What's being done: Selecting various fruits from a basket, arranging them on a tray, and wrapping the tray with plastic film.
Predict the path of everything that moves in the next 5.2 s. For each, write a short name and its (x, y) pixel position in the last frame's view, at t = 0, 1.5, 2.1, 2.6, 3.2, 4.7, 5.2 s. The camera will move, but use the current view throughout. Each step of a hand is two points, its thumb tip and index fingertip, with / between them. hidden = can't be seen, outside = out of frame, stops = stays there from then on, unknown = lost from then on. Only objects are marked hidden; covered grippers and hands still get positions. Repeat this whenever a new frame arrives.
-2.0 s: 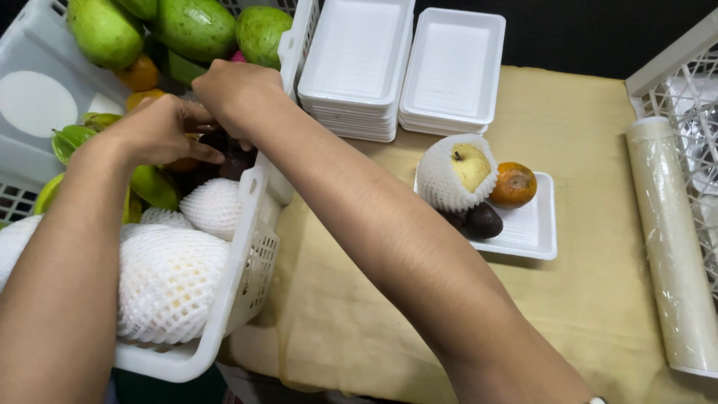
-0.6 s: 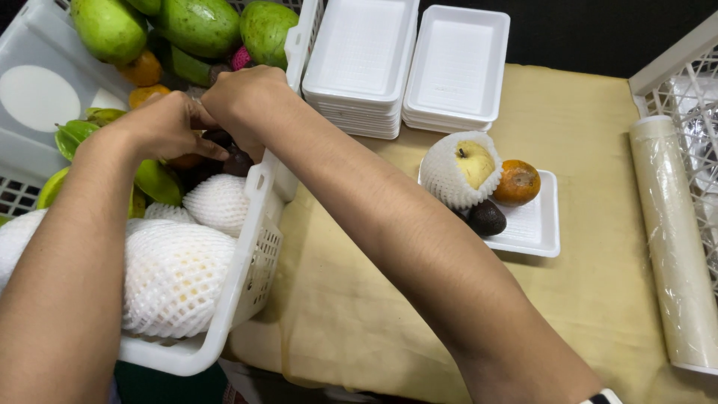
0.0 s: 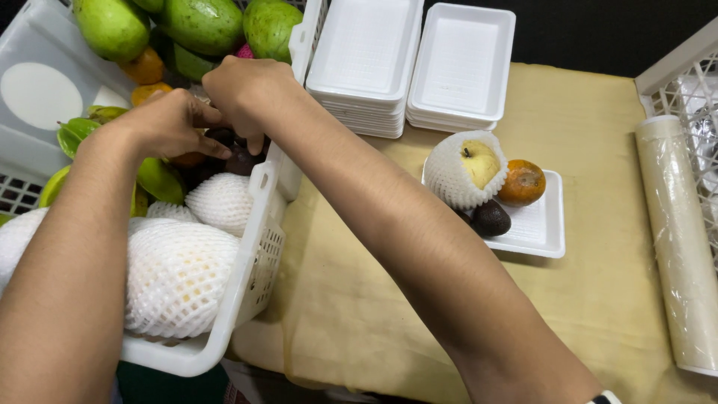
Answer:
dark brown salak fruit: hidden (221, 105) (192, 64) (169, 40) (187, 34) (283, 29) (367, 35)
left hand: (224, 158)/(240, 138) (219, 129)/(224, 104) (206, 89)/(213, 71) (192, 71)/(195, 58) (207, 72)/(210, 49) (273, 47)/outside (354, 54)/outside
right hand: (261, 152)/(232, 118) (198, 91)/(208, 77) (169, 29)/(176, 43) (176, 54)/(157, 14) (195, 47)/(179, 10) (297, 38)/(298, 2) (391, 52)/outside

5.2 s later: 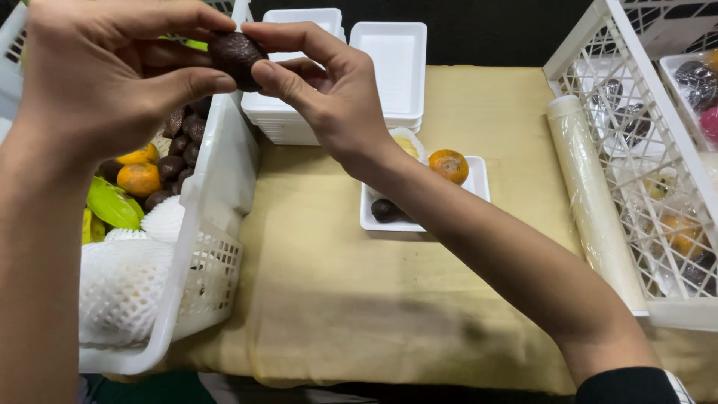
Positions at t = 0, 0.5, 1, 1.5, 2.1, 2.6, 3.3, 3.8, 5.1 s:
dark brown salak fruit: (238, 59) (342, 20) (435, 29) (455, 85) (482, 129) (483, 161) (488, 188) (477, 199) (471, 207)
left hand: (236, 75)/(226, 27) (325, 19)/(292, 26) (419, 37)/(410, 24) (449, 100)/(452, 61) (468, 135)/(478, 116) (466, 167)/(480, 152) (481, 182)/(501, 177) (468, 202)/(476, 192) (469, 211)/(469, 204)
right hand: (254, 70)/(249, 30) (361, 13)/(368, 20) (450, 39)/(455, 29) (467, 94)/(472, 51) (495, 137)/(500, 109) (495, 168)/(496, 145) (491, 192)/(491, 169) (484, 201)/(485, 181) (488, 205)/(487, 187)

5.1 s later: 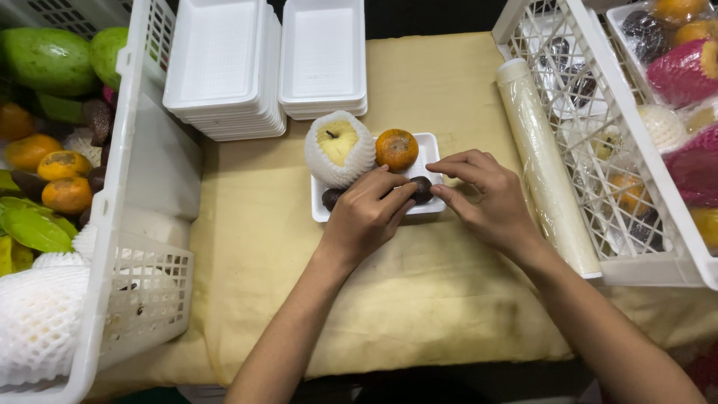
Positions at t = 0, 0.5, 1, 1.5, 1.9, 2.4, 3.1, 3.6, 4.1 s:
roll of plastic film: (546, 167) (541, 169) (529, 175) (528, 176) (527, 173) (521, 152) (520, 151) (510, 157) (506, 160)
left hand: (415, 194)/(415, 186) (409, 193)/(414, 187) (474, 209)/(489, 177) (512, 190)/(514, 149) (515, 181)/(508, 140) (504, 160)/(499, 138) (500, 151)/(481, 132) (490, 136)/(484, 124) (488, 131)/(471, 111)
right hand: (434, 185)/(430, 167) (523, 153)/(535, 109) (544, 161)/(534, 138) (543, 171)/(532, 146) (535, 167)/(542, 129) (537, 158)/(558, 119) (518, 161)/(551, 108) (516, 167)/(542, 111) (512, 170)/(539, 112)

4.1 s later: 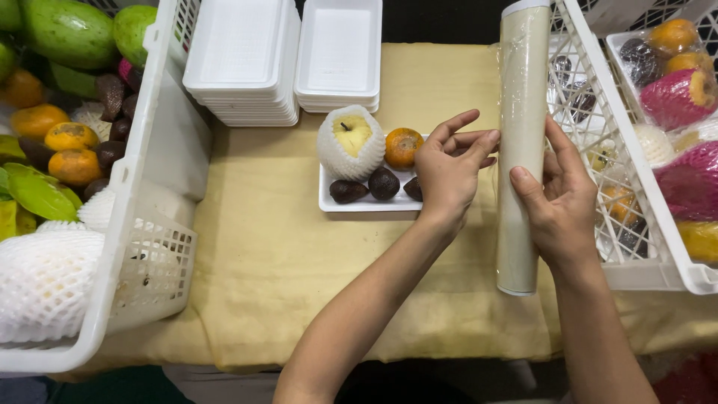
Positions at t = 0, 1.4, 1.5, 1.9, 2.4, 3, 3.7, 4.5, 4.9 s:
roll of plastic film: (522, 148) (527, 145) (527, 144) (532, 142) (526, 149) (523, 150) (511, 154) (514, 163) (532, 155)
left hand: (496, 131)/(480, 113) (503, 146)/(488, 132) (498, 145)/(485, 133) (496, 133)/(492, 128) (496, 142)/(492, 122) (484, 130)/(469, 118) (474, 133)/(453, 122) (473, 121)/(451, 108) (469, 114)/(454, 95)
right hand: (517, 169)/(545, 117) (514, 164)/(554, 109) (512, 164)/(555, 108) (519, 165)/(559, 103) (514, 171)/(548, 111) (514, 173)/(549, 110) (505, 177)/(536, 119) (505, 187)/(538, 126) (517, 179)/(561, 114)

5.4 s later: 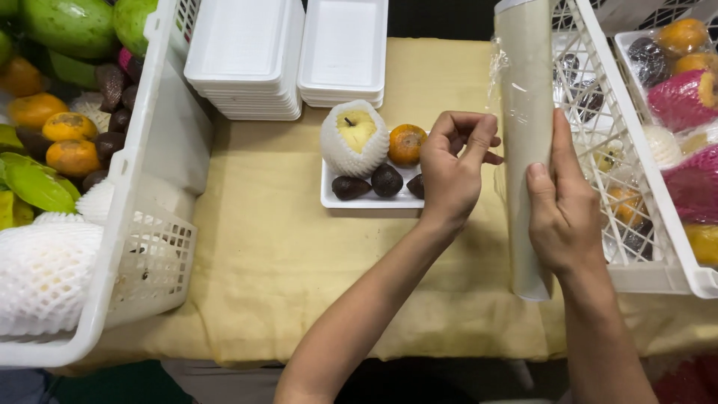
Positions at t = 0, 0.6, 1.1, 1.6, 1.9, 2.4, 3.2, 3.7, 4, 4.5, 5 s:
roll of plastic film: (527, 149) (512, 150) (529, 133) (521, 136) (527, 128) (535, 126) (531, 122) (518, 123) (530, 120) (547, 120) (556, 118)
left hand: (492, 120)/(489, 123) (457, 104)/(453, 111) (515, 167)/(502, 164) (497, 158)/(487, 160) (500, 157)/(490, 157) (506, 193)/(501, 152) (498, 188)/(497, 183) (480, 180)/(477, 180) (491, 191)/(487, 182) (502, 202)/(502, 180) (514, 206)/(507, 204)
right hand: (533, 166)/(562, 111) (508, 164)/(516, 131) (535, 140)/(530, 117) (526, 135)/(514, 112) (526, 129)/(524, 99) (541, 115)/(538, 82) (535, 102)/(533, 70) (523, 101)/(515, 83) (535, 92)/(523, 83) (566, 81)/(538, 85) (581, 76)/(550, 86)

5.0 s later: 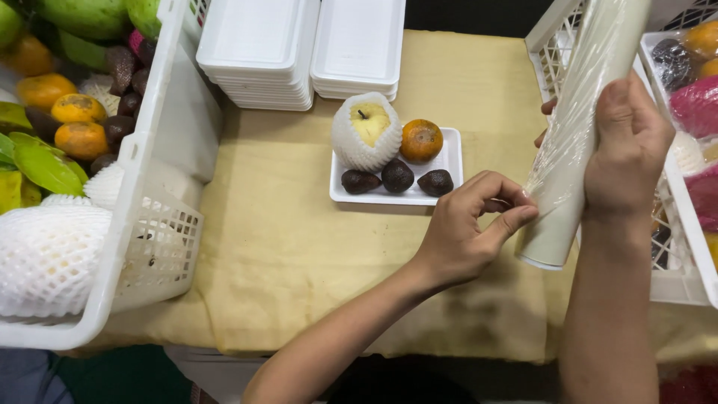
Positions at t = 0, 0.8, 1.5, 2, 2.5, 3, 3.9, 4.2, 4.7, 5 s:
roll of plastic film: (581, 121) (573, 127) (575, 119) (569, 122) (566, 121) (557, 129) (525, 134) (522, 136) (510, 129) (514, 121)
left hand: (531, 211)/(524, 209) (526, 207)/(521, 212) (530, 227)/(520, 202) (538, 177)/(523, 159) (525, 158)/(508, 144) (520, 85)/(517, 92) (482, 73)/(480, 92) (480, 66)/(477, 82) (434, 40)/(436, 58) (435, 40)/(436, 58)
right hand: (612, 79)/(575, 88) (610, 76)/(561, 86) (617, 67)/(563, 85) (598, 77)/(577, 38) (573, 98)/(593, 35) (549, 109)/(552, 78) (521, 135)/(537, 76) (520, 131)/(524, 77) (501, 126)/(540, 48) (504, 128)/(547, 46)

